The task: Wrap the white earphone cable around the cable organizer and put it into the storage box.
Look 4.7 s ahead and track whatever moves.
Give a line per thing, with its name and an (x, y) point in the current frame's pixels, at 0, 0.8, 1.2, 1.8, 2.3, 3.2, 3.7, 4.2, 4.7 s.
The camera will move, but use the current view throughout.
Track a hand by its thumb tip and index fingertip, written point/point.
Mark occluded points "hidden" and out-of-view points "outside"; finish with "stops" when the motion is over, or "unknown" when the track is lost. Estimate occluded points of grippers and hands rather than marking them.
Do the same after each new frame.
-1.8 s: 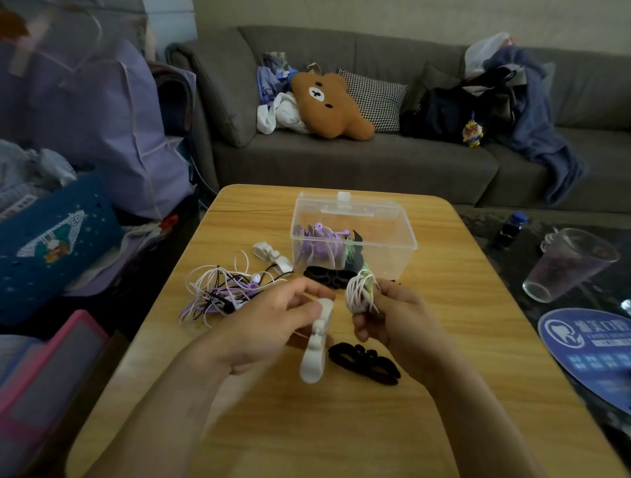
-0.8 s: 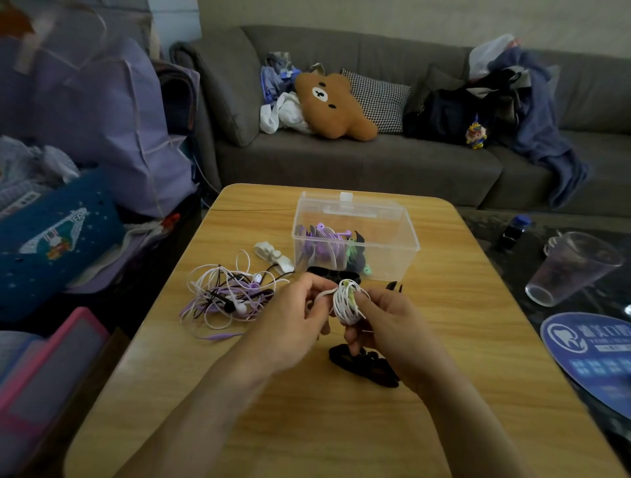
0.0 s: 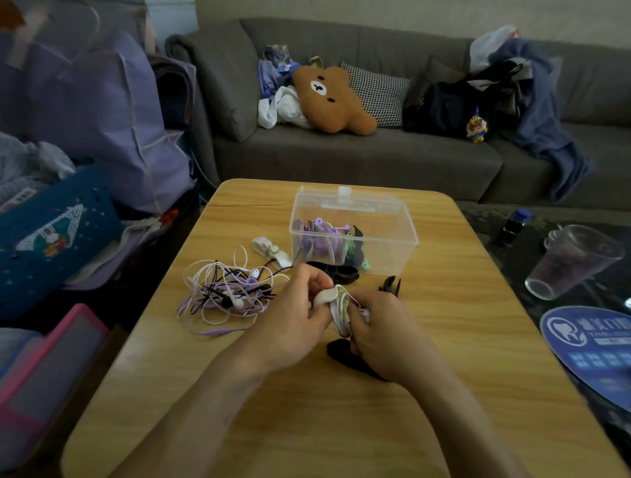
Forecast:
white cable organizer: (331, 298) (329, 296) (346, 291) (325, 286) (321, 280) (328, 288) (331, 289) (324, 288) (323, 284)
coiled white earphone cable: (342, 309) (340, 292) (340, 284) (320, 289) (314, 283) (329, 285) (334, 290) (316, 277) (322, 275)
left hand: (335, 297)/(334, 284) (351, 284)/(338, 287) (343, 286)/(342, 272) (328, 282)/(329, 278) (306, 283)/(316, 271) (336, 267)/(337, 281) (329, 272)/(338, 291) (328, 254)/(332, 280) (335, 257)/(335, 256)
right hand: (344, 300)/(339, 323) (334, 296)/(317, 319) (345, 281)/(348, 283) (319, 287)/(329, 292) (323, 288)/(323, 284) (346, 272)/(336, 279) (340, 274)/(338, 281) (332, 281)/(326, 267) (347, 264)/(338, 262)

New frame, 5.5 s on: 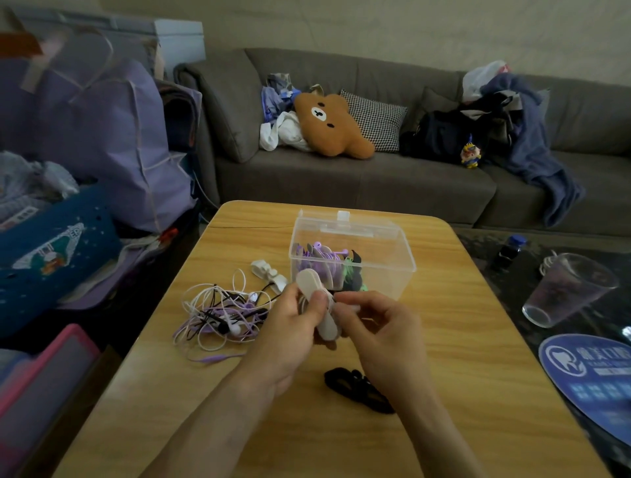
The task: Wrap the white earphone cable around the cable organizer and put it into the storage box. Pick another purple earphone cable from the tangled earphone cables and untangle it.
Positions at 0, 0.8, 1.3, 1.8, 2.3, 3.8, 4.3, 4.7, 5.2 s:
white cable organizer: (317, 304) (297, 282) (292, 281) (348, 270) (365, 249) (374, 267) stops
coiled white earphone cable: (321, 306) (312, 296) (309, 295) (354, 273) (370, 259) (374, 273) stops
tangled earphone cables: (222, 314) (222, 314) (222, 314) (222, 314) (222, 314) (257, 296) (255, 283) (273, 294) (277, 287)
purple earphone cable: (220, 320) (220, 320) (220, 320) (220, 320) (220, 320) (313, 313) (326, 285) (365, 294) (377, 289)
left hand: (322, 290)/(331, 288) (309, 279)/(311, 281) (309, 284)/(313, 282) (321, 283)/(324, 257) (308, 281)/(313, 279) (222, 261)/(213, 243) (178, 245)/(158, 238) (214, 267)/(193, 246) (333, 322)/(325, 319)
right hand: (336, 306)/(333, 298) (309, 315)/(315, 311) (309, 319)/(305, 308) (366, 291)/(365, 283) (382, 242)/(394, 249) (370, 282)/(354, 273) (406, 277)/(365, 289) (433, 263)/(382, 295) (432, 248)/(390, 293)

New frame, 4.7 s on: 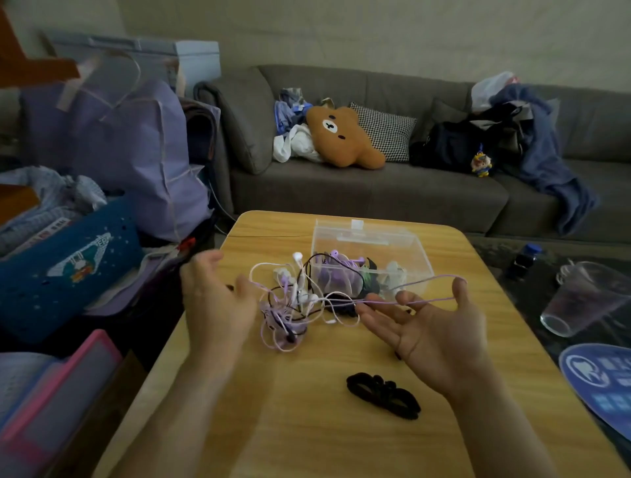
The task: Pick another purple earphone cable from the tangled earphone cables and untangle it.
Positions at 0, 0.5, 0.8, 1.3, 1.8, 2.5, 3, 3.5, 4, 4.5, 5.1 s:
tangled earphone cables: (294, 301) (297, 294) (290, 294) (294, 295) (315, 326) (305, 314) (317, 324) (318, 322) (322, 305) (335, 330) (320, 320)
purple earphone cable: (385, 301) (396, 296) (398, 285) (356, 312) (325, 330) (411, 283) (364, 336) (363, 305) (385, 307) (380, 306) (378, 298)
left hand: (240, 274)/(221, 254) (354, 327)/(346, 325) (317, 316)/(319, 314) (318, 310)/(325, 311) (326, 327)/(330, 309) (301, 323)/(303, 318) (324, 306)/(321, 314) (329, 337)/(332, 309) (302, 309)/(321, 273) (373, 327)/(354, 306) (335, 323)/(335, 311)
right hand: (452, 271)/(403, 301) (451, 256)/(412, 299) (468, 263)/(446, 281) (408, 308)/(413, 263) (325, 333)/(329, 319) (442, 261)/(428, 260) (374, 291)/(373, 301) (382, 283)/(366, 292) (427, 272)/(409, 283) (402, 275)/(381, 287) (409, 269)/(386, 281)

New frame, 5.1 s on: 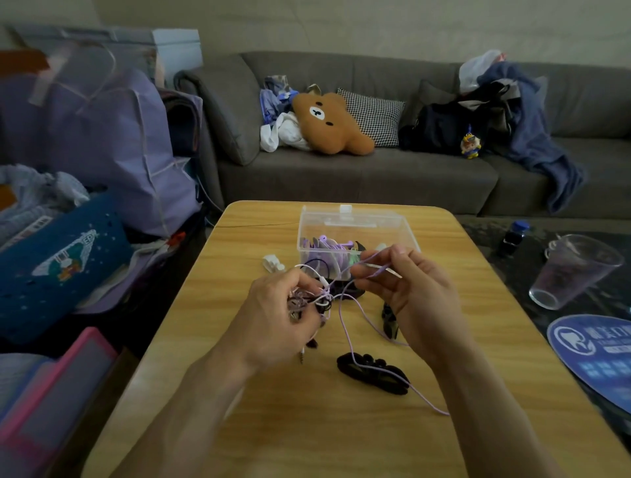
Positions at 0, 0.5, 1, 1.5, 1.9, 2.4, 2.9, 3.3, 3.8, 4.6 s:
tangled earphone cables: (310, 304) (311, 304) (328, 328) (331, 327) (322, 320) (311, 311) (307, 313) (304, 315) (306, 316) (308, 329)
purple earphone cable: (365, 278) (373, 273) (338, 281) (352, 284) (361, 277) (334, 271) (334, 273) (336, 279) (320, 294) (322, 301)
left hand: (322, 304)/(322, 292) (310, 282)/(305, 302) (340, 317)/(333, 298) (340, 326)/(341, 317) (332, 313)/(335, 304) (304, 271)/(305, 278) (285, 263)/(289, 271) (295, 267)/(297, 274) (295, 267)/(296, 275) (319, 293)/(313, 284)
right hand: (394, 247)/(371, 260) (413, 245)/(389, 257) (353, 262)/(338, 282) (363, 261)/(351, 277) (380, 251)/(371, 261) (325, 301)/(334, 260) (318, 306)/(325, 292) (316, 299)/(333, 287) (323, 293)/(332, 290) (326, 320)/(330, 324)

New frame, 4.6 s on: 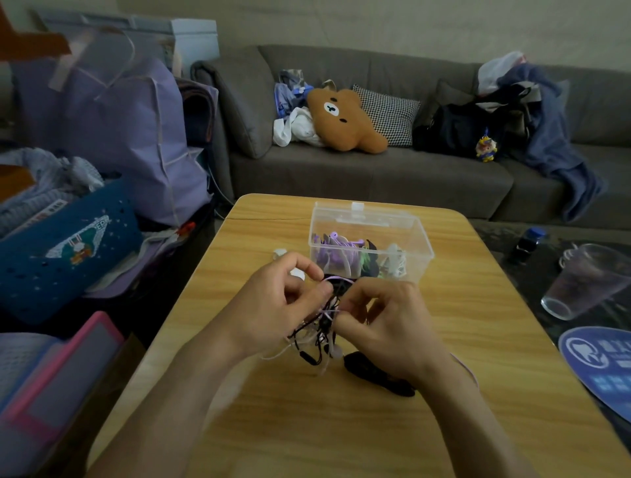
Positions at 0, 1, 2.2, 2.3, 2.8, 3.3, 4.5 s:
tangled earphone cables: (317, 325) (329, 319) (310, 331) (307, 332) (309, 323) (309, 340) (315, 329)
purple earphone cable: (333, 298) (340, 283) (332, 280) (332, 283) (318, 283) (328, 285) (324, 288)
left hand: (330, 290)/(325, 281) (330, 287)/(327, 293) (322, 279)/(311, 270) (323, 283)/(317, 274) (299, 275)/(294, 273) (311, 261)/(318, 282) (315, 269)/(312, 273)
right hand: (336, 317)/(340, 322) (353, 287)/(355, 291) (335, 305)/(335, 301) (325, 313)/(326, 302) (340, 295)/(341, 302) (318, 312)/(336, 298) (322, 301)/(334, 293)

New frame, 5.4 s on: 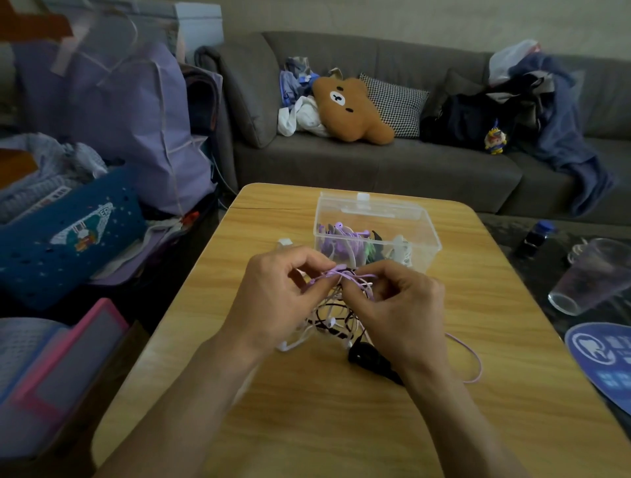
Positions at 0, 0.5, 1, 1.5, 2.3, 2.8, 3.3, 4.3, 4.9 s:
tangled earphone cables: (328, 315) (330, 316) (331, 314) (343, 329) (357, 356) (327, 344) (315, 344) (339, 324) (356, 335)
purple earphone cable: (341, 275) (343, 274) (318, 259) (378, 273) (382, 323) (371, 317) (365, 314) (347, 250) (323, 237)
left hand: (337, 277)/(337, 266) (332, 271)/(321, 259) (311, 261)/(307, 253) (356, 285)/(356, 292) (355, 341)/(369, 285) (343, 333)/(314, 307) (318, 265)/(324, 273) (292, 235)/(278, 252) (217, 200)/(243, 245)
right hand: (343, 280)/(350, 281) (342, 281)/(343, 281) (358, 275)/(367, 250) (424, 235)/(392, 262) (413, 251)/(393, 230) (424, 269)/(415, 265) (428, 275)/(435, 284) (416, 249)/(406, 247) (432, 251)/(430, 258)

